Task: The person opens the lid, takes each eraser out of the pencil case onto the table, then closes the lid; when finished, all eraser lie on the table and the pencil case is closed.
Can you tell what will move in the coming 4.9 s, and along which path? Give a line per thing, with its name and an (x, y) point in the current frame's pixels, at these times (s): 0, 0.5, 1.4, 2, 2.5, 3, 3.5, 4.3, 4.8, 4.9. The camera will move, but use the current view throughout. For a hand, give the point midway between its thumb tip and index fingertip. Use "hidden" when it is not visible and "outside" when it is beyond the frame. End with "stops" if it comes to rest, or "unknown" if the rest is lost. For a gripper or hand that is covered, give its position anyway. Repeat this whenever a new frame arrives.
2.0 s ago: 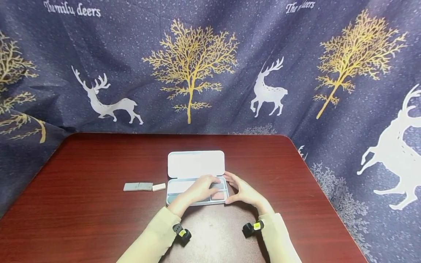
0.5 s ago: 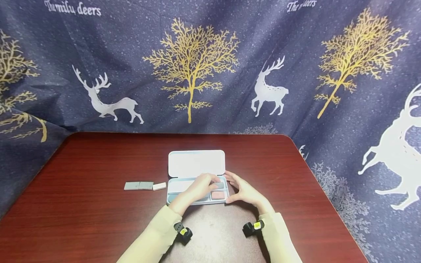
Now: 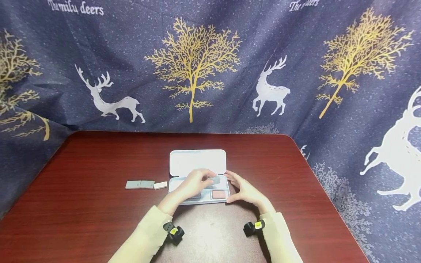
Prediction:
gray eraser: (214, 180) (192, 181) (131, 175) (117, 183) stops
left hand: (213, 180) (191, 180) (130, 174) (117, 183) (118, 184) (119, 183) (118, 180) (155, 182) (172, 192) (173, 193)

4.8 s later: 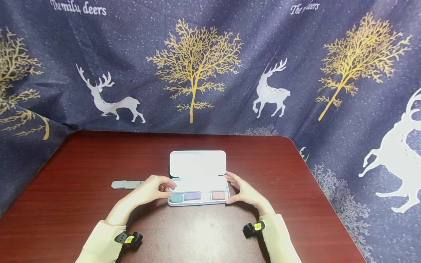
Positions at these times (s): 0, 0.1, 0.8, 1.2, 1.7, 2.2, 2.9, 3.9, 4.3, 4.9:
teal blue eraser: (176, 198) (176, 198) (178, 197) (178, 198) (178, 198) (178, 198) (177, 198) (178, 198) (178, 198) (163, 190)
left hand: (172, 192) (174, 193) (176, 198) (177, 199) (176, 199) (176, 200) (176, 199) (178, 199) (178, 198) (163, 188)

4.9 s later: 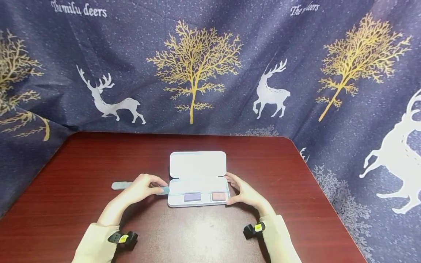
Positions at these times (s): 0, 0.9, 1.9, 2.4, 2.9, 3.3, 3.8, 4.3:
left hand: (163, 189) (161, 195) (161, 193) (161, 193) (170, 191) (186, 197) (191, 202) (192, 202)

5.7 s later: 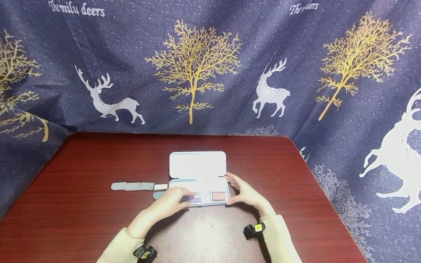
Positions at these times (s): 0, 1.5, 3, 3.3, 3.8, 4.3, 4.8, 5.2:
purple eraser: (194, 198) (194, 199) (161, 193) (148, 193) (140, 196) (144, 197) stops
left hand: (190, 201) (190, 200) (158, 192) (145, 194) (136, 198) (140, 197) stops

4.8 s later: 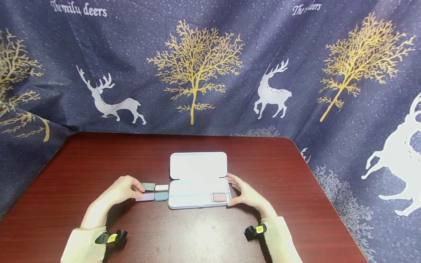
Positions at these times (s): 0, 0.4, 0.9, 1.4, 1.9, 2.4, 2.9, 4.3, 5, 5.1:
left hand: (141, 196) (141, 195) (141, 194) (156, 185) (185, 186) (213, 195) (221, 202) (222, 201) stops

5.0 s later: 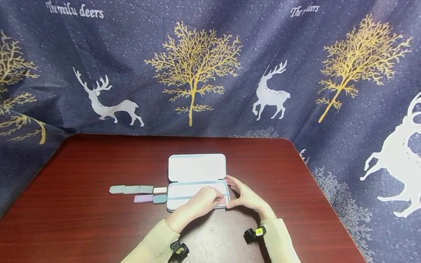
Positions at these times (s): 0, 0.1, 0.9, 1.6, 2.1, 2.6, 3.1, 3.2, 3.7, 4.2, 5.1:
pink eraser: (222, 200) (222, 200) (221, 200) (199, 196) (167, 196) (137, 196) (122, 200) (123, 200) stops
left hand: (222, 201) (222, 201) (223, 200) (202, 196) (168, 195) (140, 195) (125, 199) stops

